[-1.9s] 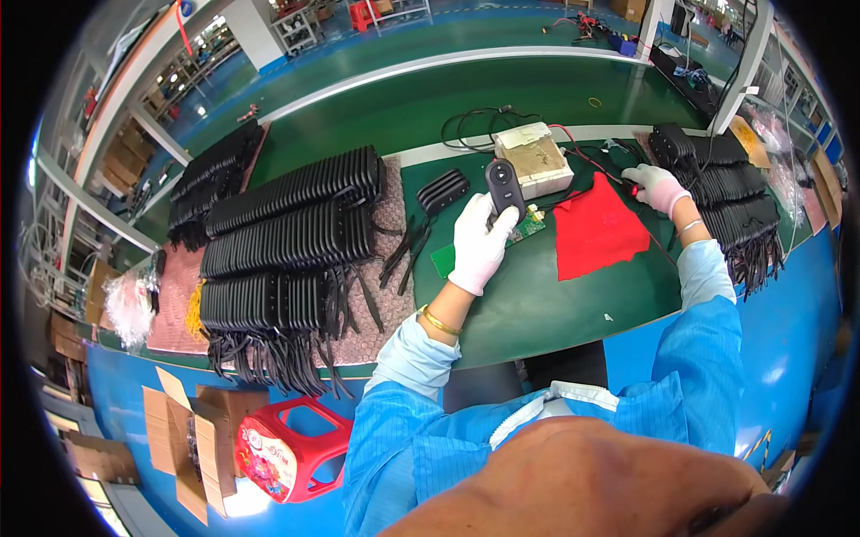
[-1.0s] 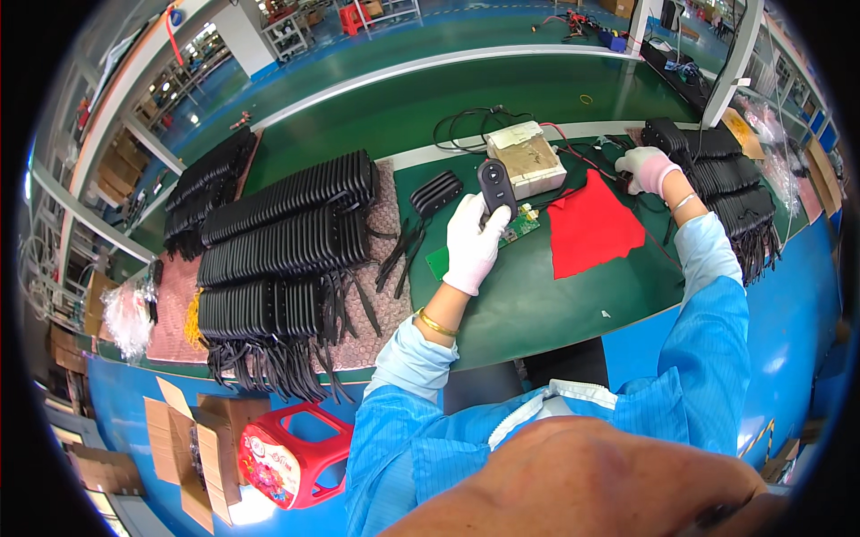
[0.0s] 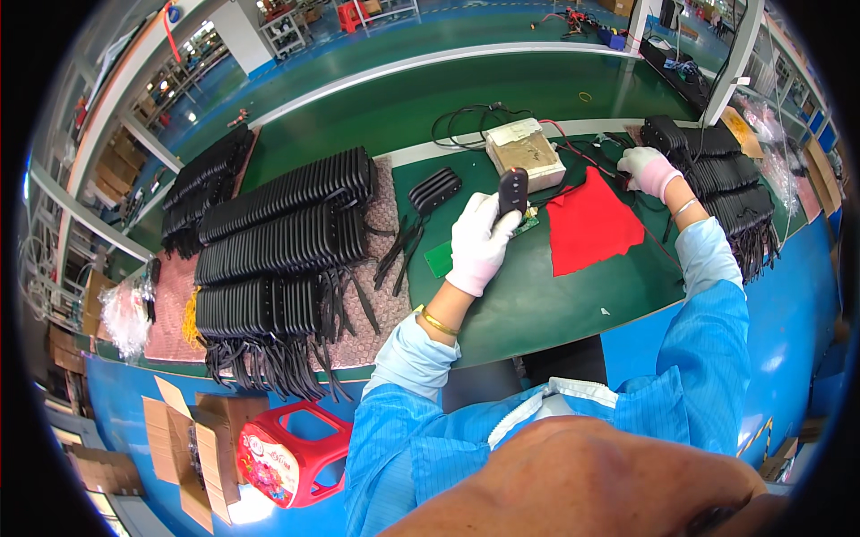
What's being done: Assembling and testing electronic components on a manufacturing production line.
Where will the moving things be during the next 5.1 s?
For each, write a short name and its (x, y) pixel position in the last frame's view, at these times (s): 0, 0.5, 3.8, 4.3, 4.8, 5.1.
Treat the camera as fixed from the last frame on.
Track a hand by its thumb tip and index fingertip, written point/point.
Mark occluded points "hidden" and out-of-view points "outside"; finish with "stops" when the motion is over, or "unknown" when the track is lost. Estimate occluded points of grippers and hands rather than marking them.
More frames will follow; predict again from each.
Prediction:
black oval remote control: (512, 196) (493, 185) hidden (493, 186) stops
left hand: (514, 221)/(510, 200) (499, 209)/(496, 196) unknown

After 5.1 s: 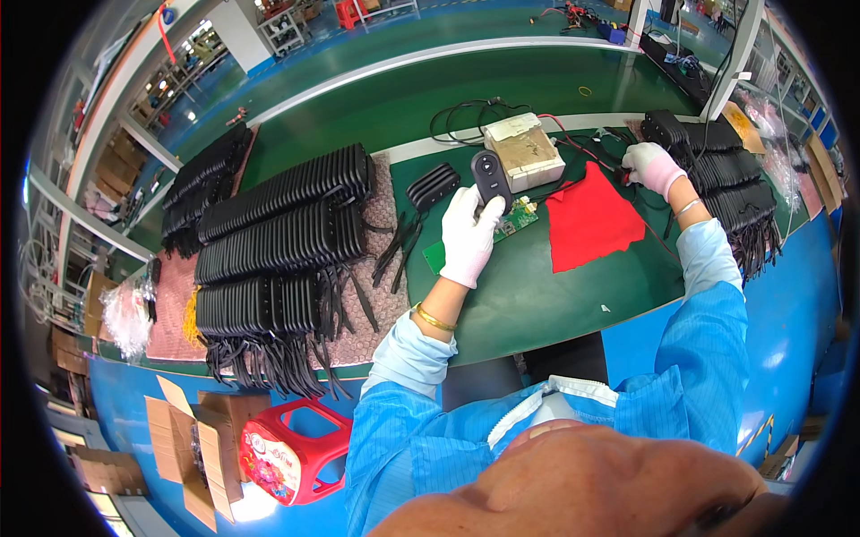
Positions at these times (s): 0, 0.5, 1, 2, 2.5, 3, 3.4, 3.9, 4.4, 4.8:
black oval remote control: (490, 181) (491, 181) (491, 184) (492, 191) (507, 188) (501, 192) (503, 191) (505, 190) stops

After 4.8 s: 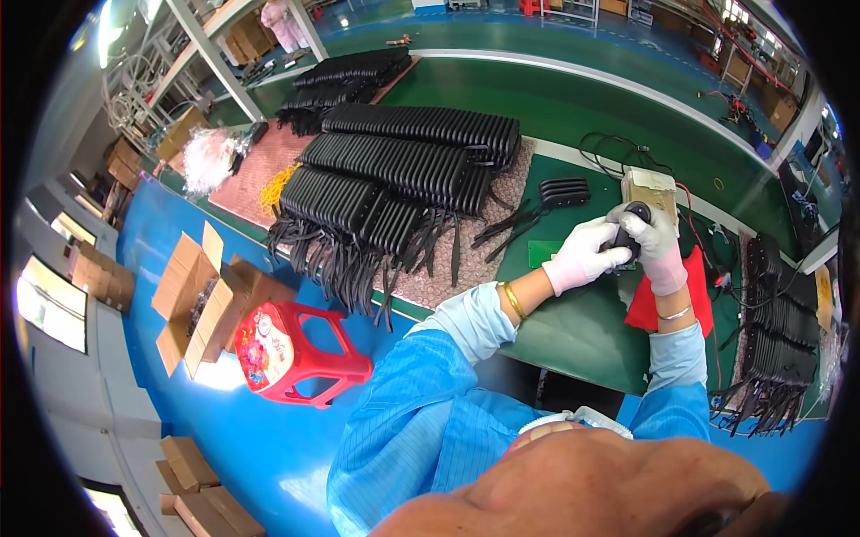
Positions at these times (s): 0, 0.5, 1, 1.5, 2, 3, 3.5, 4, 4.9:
black oval remote control: (629, 232) (616, 209) (605, 211) (609, 213) (610, 224) (611, 226) (611, 226) (606, 222) (600, 211)
left hand: (622, 257)/(614, 252) (613, 238)/(610, 228) (605, 237)/(605, 229) (607, 238)/(607, 230) (609, 249)/(608, 235) (606, 252)/(606, 235) (607, 253)/(606, 237) (605, 250)/(603, 235) (599, 235)/(597, 230)
right hand: (627, 223)/(616, 223) (705, 361)/(720, 331) (714, 374)/(731, 356) (695, 299)/(705, 270) (622, 214)/(606, 208) (624, 214)/(609, 208) (623, 215)/(609, 209) (620, 212)/(607, 204) (706, 260)/(704, 247)

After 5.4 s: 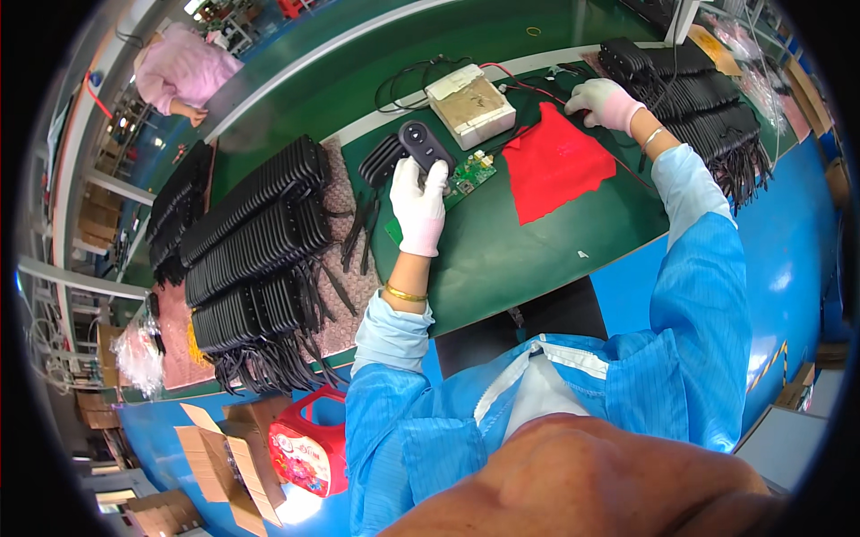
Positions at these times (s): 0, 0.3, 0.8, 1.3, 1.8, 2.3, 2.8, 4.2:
black oval remote control: (427, 149) (422, 149) (430, 146) (450, 155) (453, 161) (453, 161) (452, 161) (442, 159)
left hand: (438, 169)/(434, 168) (436, 168)/(433, 166) (441, 167)/(437, 164) (461, 181)/(455, 177) (462, 187)/(457, 182) (462, 187)/(456, 181) (462, 188)/(454, 185) (456, 182)/(445, 176)
right hand: (589, 118)/(570, 109) (595, 116)/(571, 110) (562, 94)/(544, 81) (441, 149)/(431, 158) (445, 149)/(435, 159) (444, 153)/(435, 162) (443, 153)/(435, 161) (677, 218)/(676, 213)

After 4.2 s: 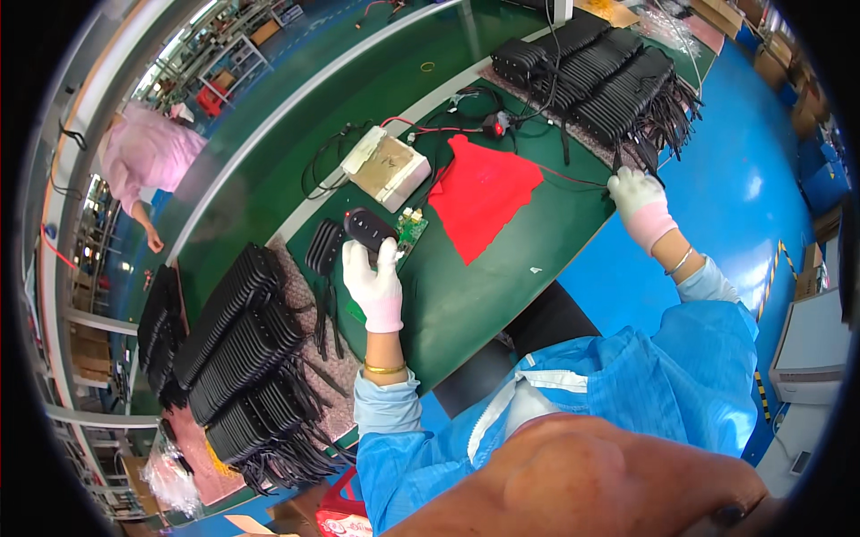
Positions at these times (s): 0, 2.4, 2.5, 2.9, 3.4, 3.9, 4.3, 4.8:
right hand: (618, 191)/(615, 186) (612, 181)/(611, 182) (612, 180)/(611, 182) (614, 181)/(612, 182) (633, 192)/(619, 184) (625, 185)/(614, 182) (618, 186)/(605, 179) (386, 226)/(370, 212)

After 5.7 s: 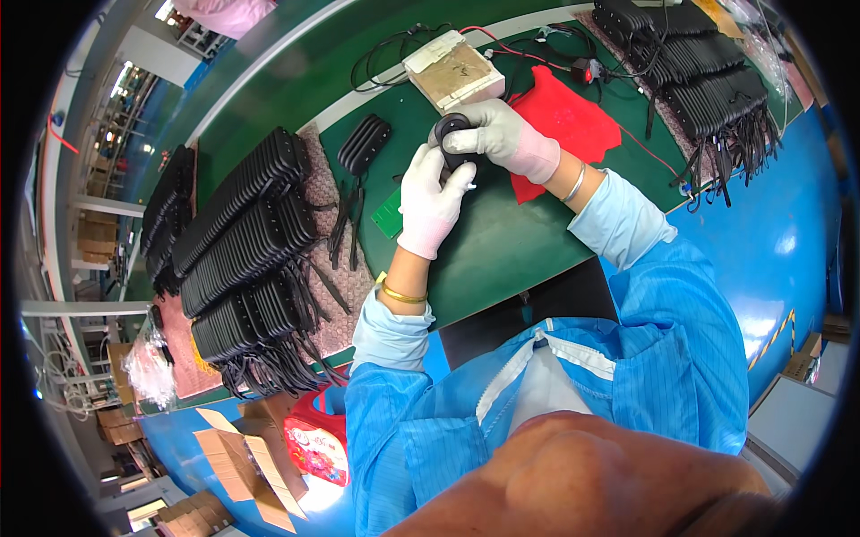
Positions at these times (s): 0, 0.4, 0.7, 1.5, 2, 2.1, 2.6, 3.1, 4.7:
black oval remote control: (457, 144) (451, 149) (453, 146) (438, 143) (442, 136) (437, 135) (452, 144) stops
left hand: (468, 171)/(455, 168) (466, 173)/(457, 165) (459, 174)/(453, 167) (452, 161)/(449, 160) (457, 162)/(452, 159) (458, 161)/(452, 158) (467, 169)/(458, 164) (469, 169)/(459, 166) unknown
right hand: (448, 144)/(437, 145) (447, 145)/(435, 147) (451, 151)/(442, 150) (646, 166)/(657, 136) (454, 129)/(438, 112) (441, 127)/(424, 125) (454, 132)/(438, 135) stops

